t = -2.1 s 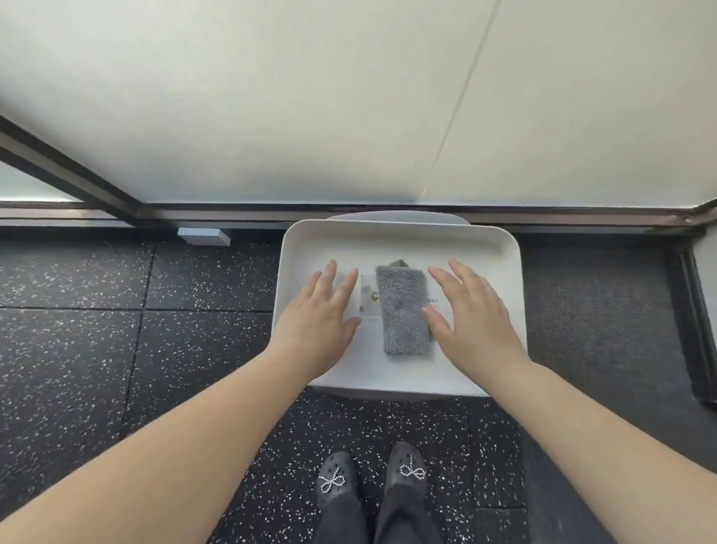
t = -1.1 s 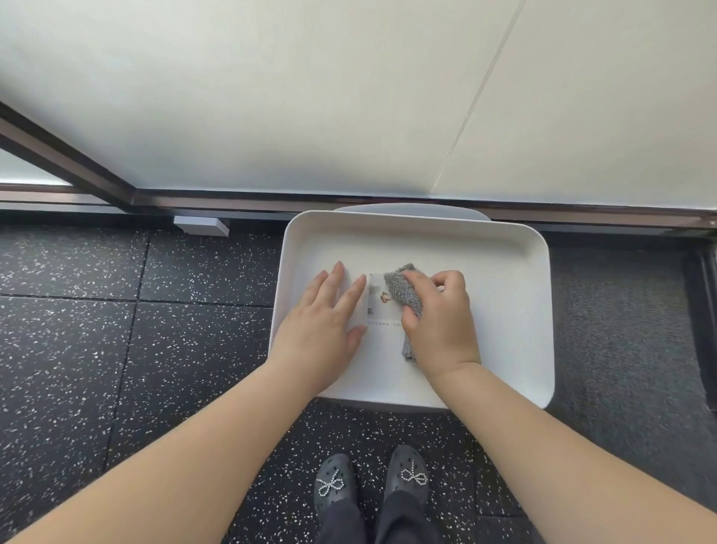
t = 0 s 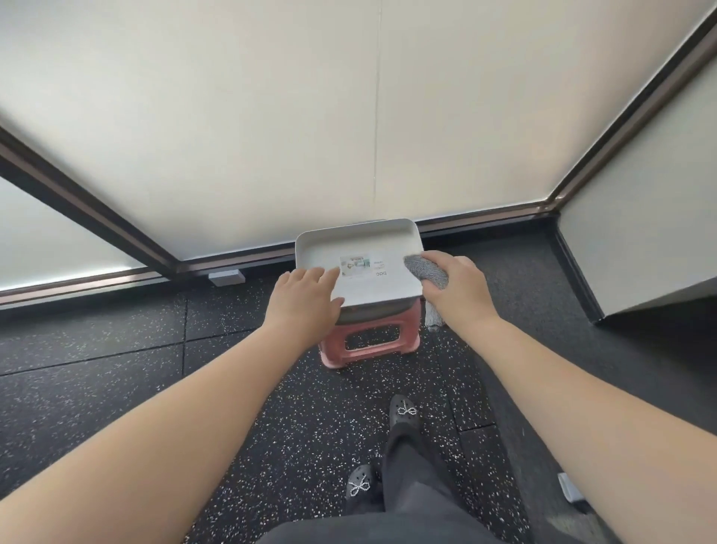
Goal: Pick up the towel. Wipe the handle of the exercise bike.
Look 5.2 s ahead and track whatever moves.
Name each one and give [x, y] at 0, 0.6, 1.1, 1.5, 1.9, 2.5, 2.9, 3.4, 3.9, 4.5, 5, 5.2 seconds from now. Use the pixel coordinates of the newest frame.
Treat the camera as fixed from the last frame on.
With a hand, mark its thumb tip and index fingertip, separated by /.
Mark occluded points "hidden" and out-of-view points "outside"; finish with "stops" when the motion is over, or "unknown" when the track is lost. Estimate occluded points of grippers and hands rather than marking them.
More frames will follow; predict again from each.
gray towel: [429, 276] [548, 399] outside outside outside hidden hidden hidden hidden hidden hidden hidden
left hand: [342, 294]/[336, 263] [434, 399]/[423, 345] outside/[579, 517] outside outside unknown
right hand: [426, 278]/[421, 250] [540, 384]/[532, 344] outside outside outside unknown

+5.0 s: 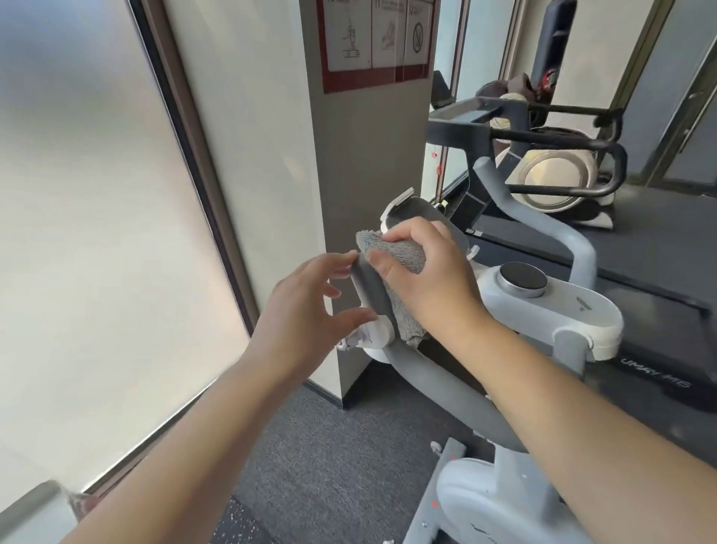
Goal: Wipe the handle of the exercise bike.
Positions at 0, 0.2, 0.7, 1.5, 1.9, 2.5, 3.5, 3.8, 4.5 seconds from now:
gray towel: [395, 280] [411, 315] [380, 293] [369, 277] [369, 263] [406, 285] [398, 304] [430, 335] [438, 372]
left hand: [377, 315]/[357, 253] [374, 315]/[356, 254] [376, 322]/[356, 271] [377, 330]/[358, 309] [382, 333]/[359, 307] [378, 331]/[360, 306] [380, 332]/[362, 309] [378, 332]/[361, 310] [366, 296]/[360, 248]
right hand: [371, 251]/[385, 240] [382, 292]/[408, 296] [368, 300]/[362, 283] [359, 290]/[345, 273] [348, 256]/[339, 243] [391, 257]/[385, 228] [380, 273]/[380, 271] [400, 307]/[402, 301] [399, 357]/[404, 347]

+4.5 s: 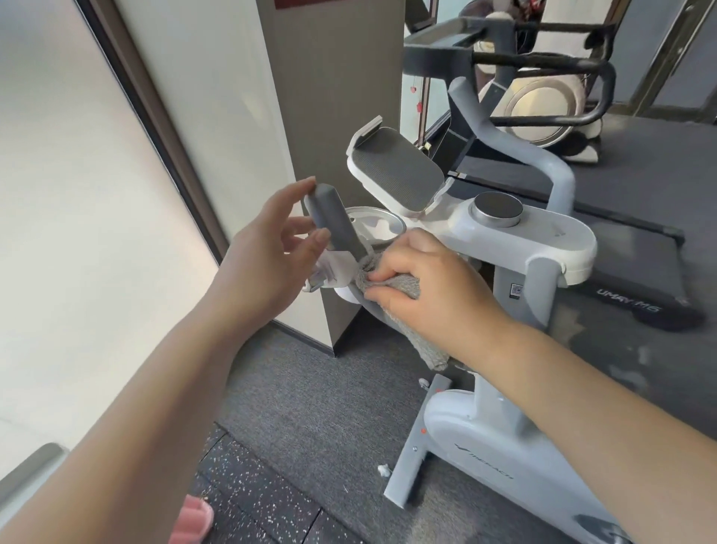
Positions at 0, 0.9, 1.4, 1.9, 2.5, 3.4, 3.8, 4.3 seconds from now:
gray towel: [406, 303] [450, 326] [508, 340] [549, 342] [573, 314] [559, 299] [569, 300] [573, 297]
left hand: [326, 230]/[316, 178] [331, 235]/[312, 175] [340, 231]/[313, 172] [453, 310]/[437, 273] [492, 344]/[461, 329] [522, 357]/[486, 344] [519, 357]/[486, 343] [510, 353]/[480, 333]
right hand: [364, 292]/[370, 282] [415, 288]/[409, 273] [476, 327]/[462, 308] [528, 339]/[515, 315] [549, 294]/[540, 273] [533, 300]/[525, 284] [546, 275]/[542, 257] [532, 280]/[518, 274]

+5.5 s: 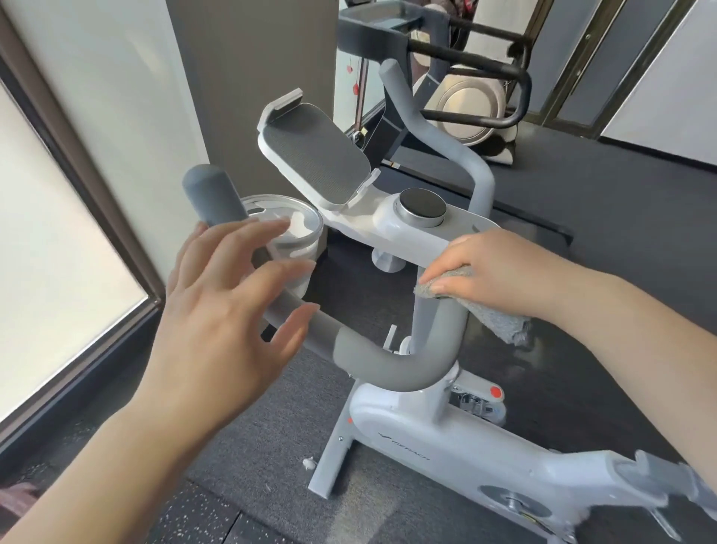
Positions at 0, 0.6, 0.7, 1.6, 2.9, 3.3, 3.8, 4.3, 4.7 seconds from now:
gray towel: [476, 303] [484, 320] [482, 344] [364, 330] [436, 318] [426, 302] [420, 298] [442, 298] [463, 300]
left hand: [309, 305]/[301, 270] [287, 288]/[271, 248] [287, 288]/[271, 246] [280, 298]/[244, 204] [342, 295]/[334, 257] [431, 318]/[413, 267] [413, 300]/[412, 247] [432, 309]/[419, 260] [389, 239]/[357, 216]
right hand: [425, 289]/[416, 287] [431, 297]/[419, 297] [423, 322]/[410, 321] [317, 282]/[308, 284] [428, 261]/[421, 246] [425, 317]/[404, 233] [401, 338]/[407, 251] [434, 315]/[447, 231] [442, 322]/[465, 260]

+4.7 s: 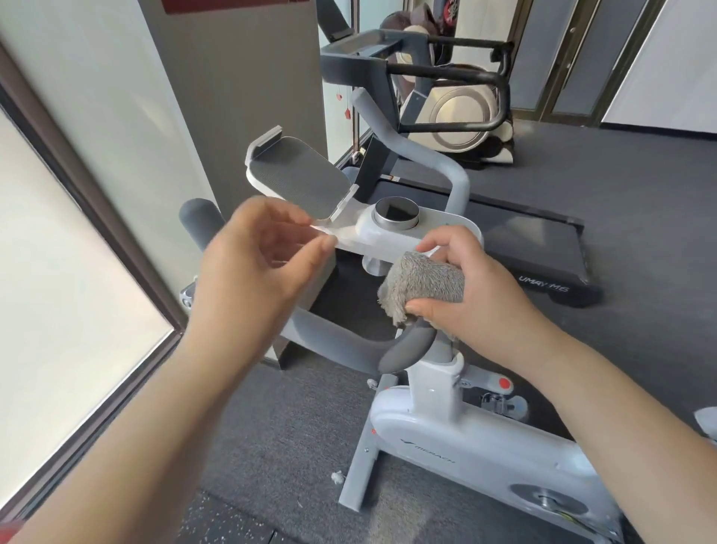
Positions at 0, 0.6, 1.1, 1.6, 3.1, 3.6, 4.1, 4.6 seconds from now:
gray towel: [419, 285] [440, 301] [440, 306] [467, 318] [452, 317] [424, 381] [374, 397] [351, 393]
left hand: [338, 238]/[311, 224] [264, 242]/[252, 229] [277, 259]/[262, 248] [368, 364]/[357, 337] [366, 361]/[354, 337] [313, 361]/[328, 327] [318, 349]/[316, 331] [231, 281]/[261, 262]
right hand: [405, 307]/[416, 250] [416, 315]/[413, 290] [414, 309]/[426, 300] [477, 288]/[476, 291] [453, 289]/[453, 277] [441, 349]/[434, 342] [400, 374]/[405, 371] [367, 370]/[372, 368]

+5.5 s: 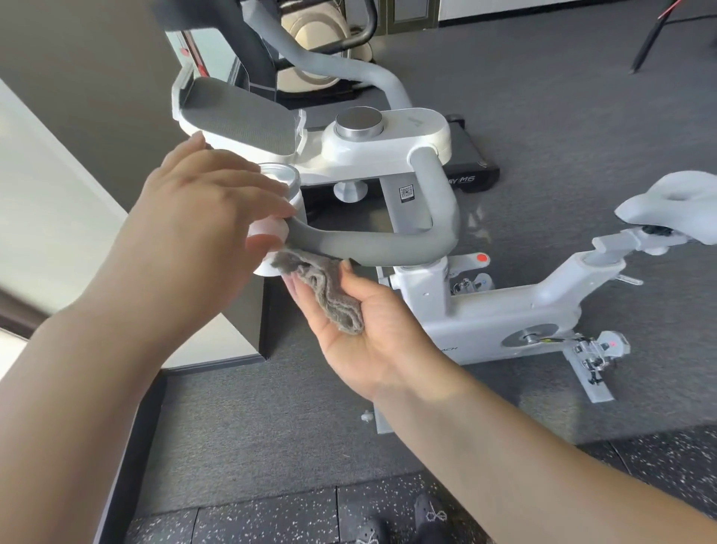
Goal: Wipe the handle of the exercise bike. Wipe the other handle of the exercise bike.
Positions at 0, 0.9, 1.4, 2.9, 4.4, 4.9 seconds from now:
gray towel: [323, 286] [474, 185] [474, 209] [555, 353] outside outside
left hand: [277, 234]/[288, 215] [380, 270]/[396, 227] [375, 270]/[389, 238] [449, 379]/[447, 343] outside outside
right hand: [327, 263]/[303, 258] [468, 175]/[469, 150] [464, 201]/[456, 178] [536, 346]/[537, 317] outside outside

